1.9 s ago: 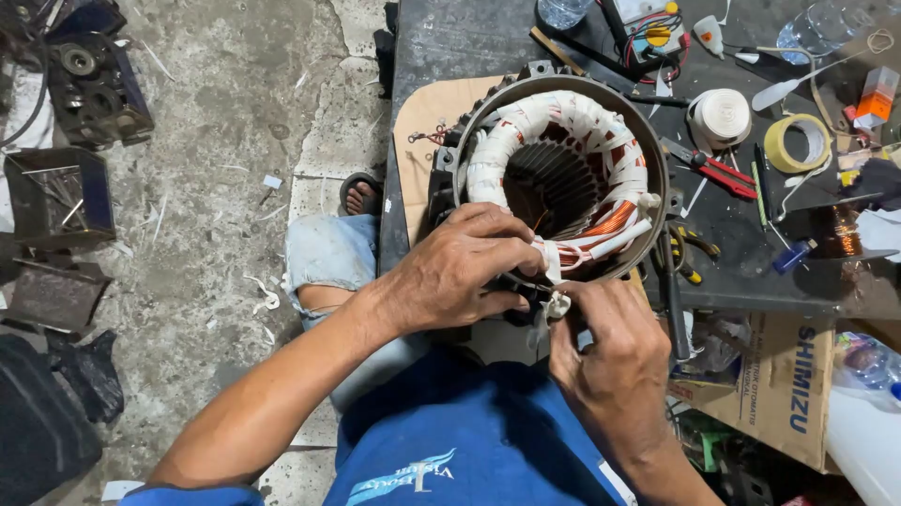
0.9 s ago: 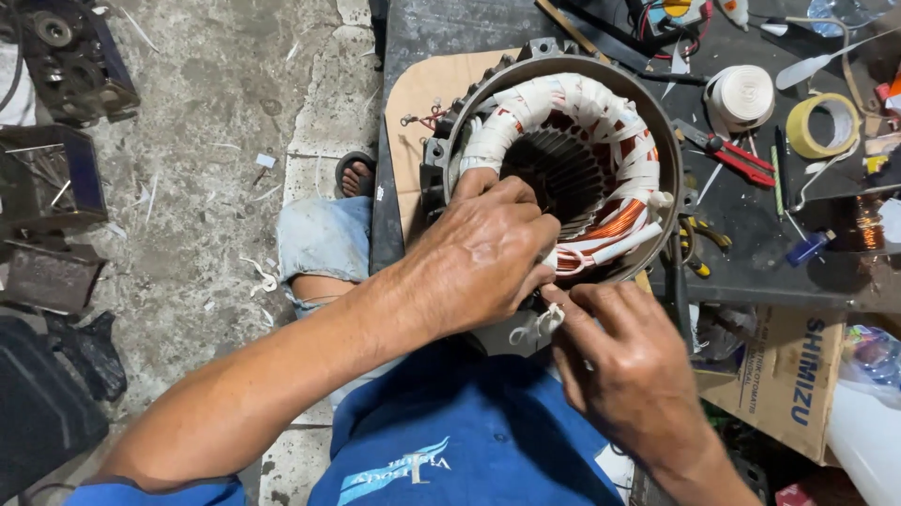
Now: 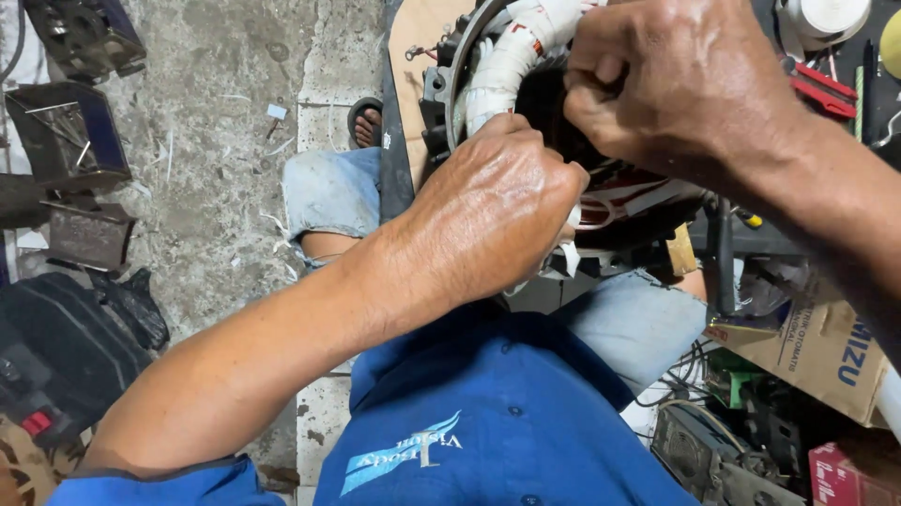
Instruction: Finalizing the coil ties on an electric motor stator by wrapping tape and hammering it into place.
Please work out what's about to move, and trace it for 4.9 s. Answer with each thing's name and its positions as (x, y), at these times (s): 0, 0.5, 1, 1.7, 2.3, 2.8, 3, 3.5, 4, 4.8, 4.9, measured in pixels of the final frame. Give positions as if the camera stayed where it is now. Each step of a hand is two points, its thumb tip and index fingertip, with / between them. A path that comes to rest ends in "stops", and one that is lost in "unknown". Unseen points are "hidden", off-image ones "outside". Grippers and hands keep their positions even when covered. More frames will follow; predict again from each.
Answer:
white cloth binding tape strip with wire needle: (567, 256) (566, 255) (632, 72) (571, 138) (608, 99) (621, 63) (597, 59) (594, 64) (620, 60) (646, 65) (659, 65)
left hand: (522, 198)/(532, 220) (557, 212)/(535, 219) (553, 205)/(531, 210) (529, 199)/(512, 221) (576, 236)/(561, 197) (646, 83)/(619, 92) (635, 67)/(583, 73) (622, 79)/(571, 68) (656, 67)/(601, 21) (648, 112)/(594, 139) (658, 113)/(603, 136)
right hand: (600, 84)/(598, 90) (566, 70)/(597, 102) (752, 5)/outside (614, 89)/(602, 102) outside unknown

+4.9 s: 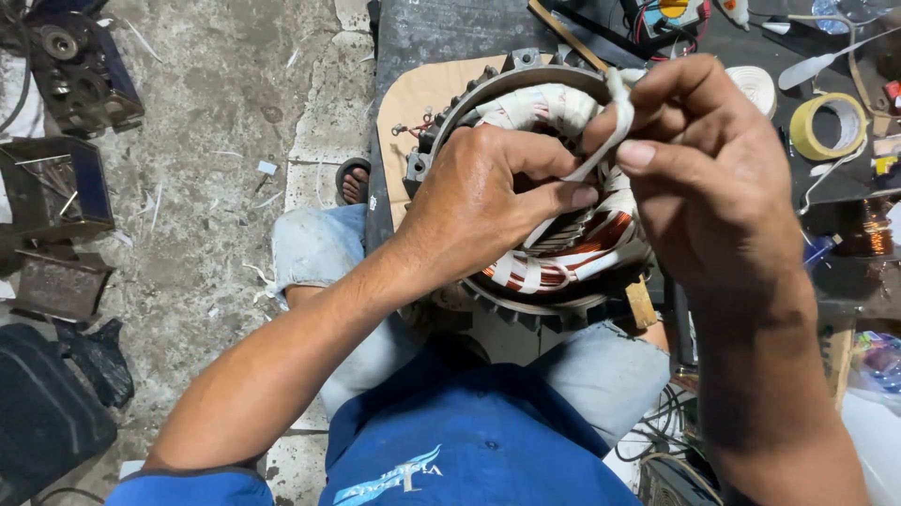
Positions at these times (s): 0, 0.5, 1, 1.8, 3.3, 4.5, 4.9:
white cloth binding tape strip with wire needle: (598, 155) (531, 170) (559, 178) (560, 176) (551, 175) (546, 166) (551, 174)
yellow-faced mallet with black handle: hidden hidden hidden (685, 277) (619, 294) (574, 264) (718, 174)
left hand: (601, 189)/(560, 206) (587, 112)/(565, 110) (548, 104)/(539, 146) (610, 127)/(552, 138) (624, 83)/(551, 93) (613, 79)/(544, 99) (613, 81)/(548, 98)
right hand: (627, 153)/(645, 91) (664, 26)/(646, 43) (561, 128)/(583, 160) (689, 203)/(697, 218) (701, 389)/(691, 330) (687, 337)/(673, 253) (661, 331)/(659, 244)

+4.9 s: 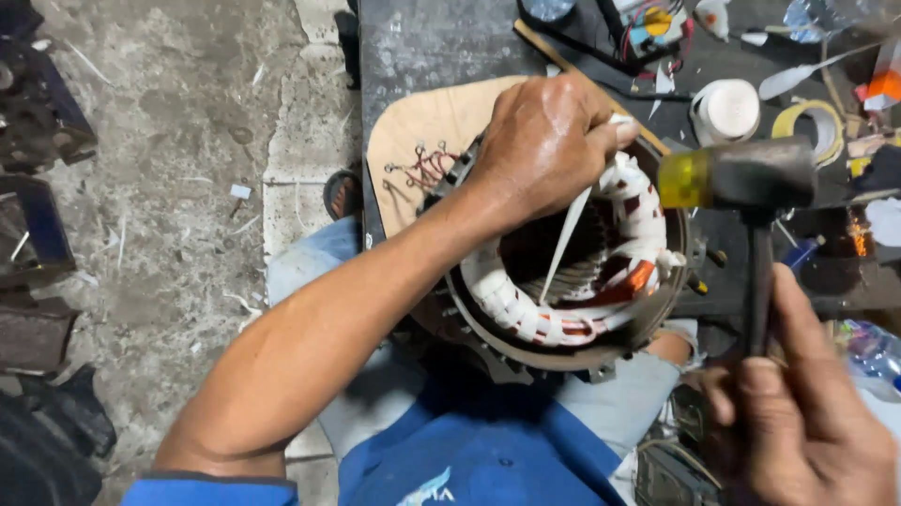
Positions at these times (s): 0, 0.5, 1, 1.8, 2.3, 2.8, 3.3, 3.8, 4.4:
white cloth binding tape strip with wire needle: (573, 218) (565, 207) (568, 196) stops
yellow-faced mallet with black handle: (753, 225) outside (886, 303) (717, 344) stops
flat wide wooden stick: (649, 323) (649, 323) (649, 323) (727, 348) (802, 372) (738, 468) (648, 486) outside (726, 495)
left hand: (633, 122)/(568, 143) (628, 114)/(567, 154) (622, 117)/(577, 155) (631, 115)/(614, 140) (630, 111)/(608, 140) (630, 109)/(608, 136) (632, 106)/(590, 148) (637, 106)/(581, 141) (633, 100)/(573, 132)
right hand: (699, 379)/(687, 286) outside/(653, 429) (783, 340)/(813, 311) (620, 247)/(617, 239) outside/(897, 446) outside/(672, 469) outside outside/(620, 494) outside

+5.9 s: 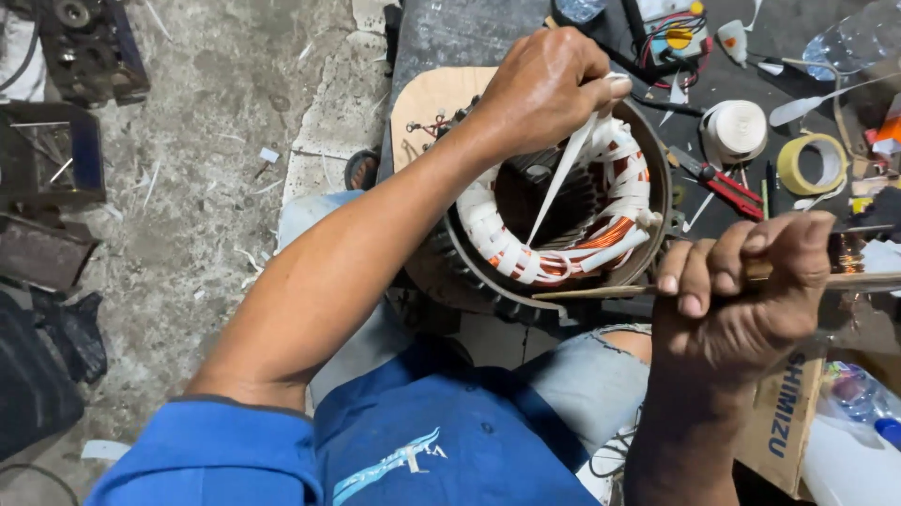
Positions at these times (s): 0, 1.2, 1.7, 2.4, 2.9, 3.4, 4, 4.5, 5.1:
white cloth binding tape strip with wire needle: (565, 163) (566, 166) (567, 165) (565, 158) (564, 155) (569, 154) (570, 154) (571, 154) (620, 138)
flat wide wooden stick: (732, 284) (740, 359) (746, 426) (749, 400) (760, 239) (654, 205) hidden hidden hidden
left hand: (631, 88)/(577, 121) (633, 87)/(581, 118) (632, 88)/(570, 112) (629, 83)/(583, 117) (624, 84)/(585, 115) (621, 85)/(565, 108) (631, 81)/(588, 115) (636, 85)/(583, 109) (628, 101)/(569, 146)
right hand: (812, 223)/(746, 249) (803, 343)/(720, 342) (748, 435)/(689, 404) (723, 380)/(708, 407) (749, 209)/(759, 198) (628, 221)/(672, 182) (542, 290)/(546, 239) (538, 296)/(550, 229) (598, 170)/(590, 190)

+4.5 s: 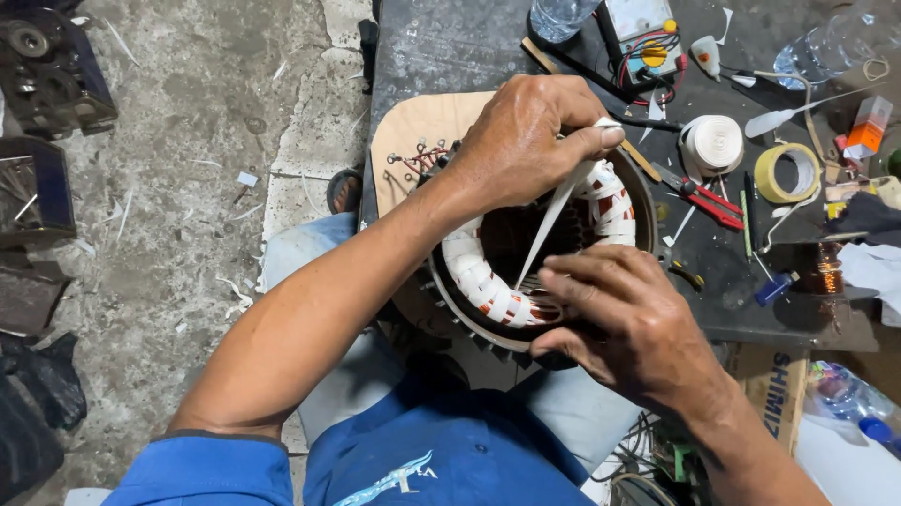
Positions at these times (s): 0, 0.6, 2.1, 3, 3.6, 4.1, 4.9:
white cloth binding tape strip with wire needle: (559, 200) (608, 192) (561, 347) (664, 384) (586, 367) (586, 386) (632, 397)
left hand: (621, 132)/(569, 155) (616, 164)/(557, 205) (538, 335)/(535, 310) (550, 390)/(552, 324) (545, 390)/(555, 323) (528, 352)/(555, 327) (559, 394)/(550, 323)
right hand: (532, 347)/(541, 279) (587, 219)/(579, 237) (567, 402)/(554, 394) outside/(898, 498) (652, 391)/(608, 385) (549, 439)/(550, 419) (783, 353)/(746, 370)

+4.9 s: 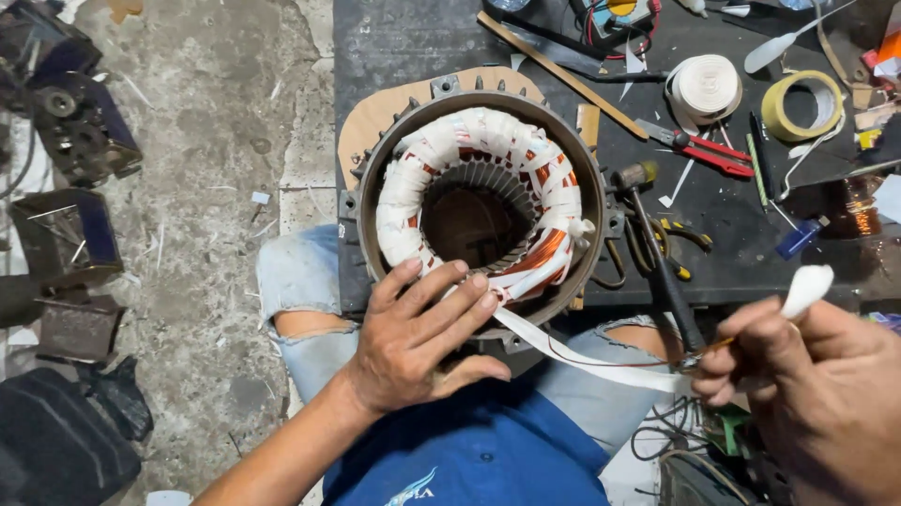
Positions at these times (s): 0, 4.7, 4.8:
white cloth binding tape strip with wire needle: (605, 368) (539, 324) (571, 351)
electric motor stator with copper windings: (480, 214) (512, 219) (510, 219)
left hand: (515, 371)/(494, 300) (530, 348)/(510, 319) (499, 327)/(514, 299)

